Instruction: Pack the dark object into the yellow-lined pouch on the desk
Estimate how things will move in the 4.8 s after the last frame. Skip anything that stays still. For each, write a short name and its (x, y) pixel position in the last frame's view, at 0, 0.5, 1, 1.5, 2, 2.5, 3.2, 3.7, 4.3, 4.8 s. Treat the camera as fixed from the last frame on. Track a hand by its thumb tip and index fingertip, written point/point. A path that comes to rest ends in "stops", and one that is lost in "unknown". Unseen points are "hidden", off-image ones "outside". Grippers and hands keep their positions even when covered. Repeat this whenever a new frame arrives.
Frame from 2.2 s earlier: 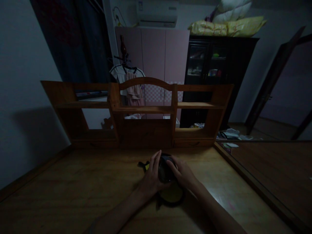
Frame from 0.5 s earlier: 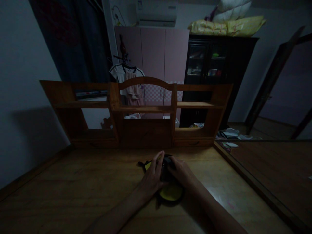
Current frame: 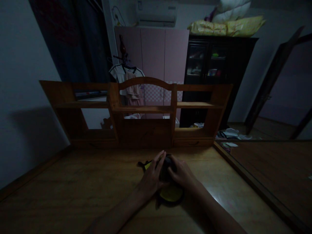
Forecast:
right hand: (170, 168)/(166, 159) (170, 167)/(166, 159) (171, 167)/(167, 158) (170, 168)/(167, 160) (170, 165)/(164, 157) (171, 165)/(164, 156) (171, 162)/(166, 156) (170, 166)/(165, 157) (170, 166)/(165, 159) (171, 164)/(166, 157)

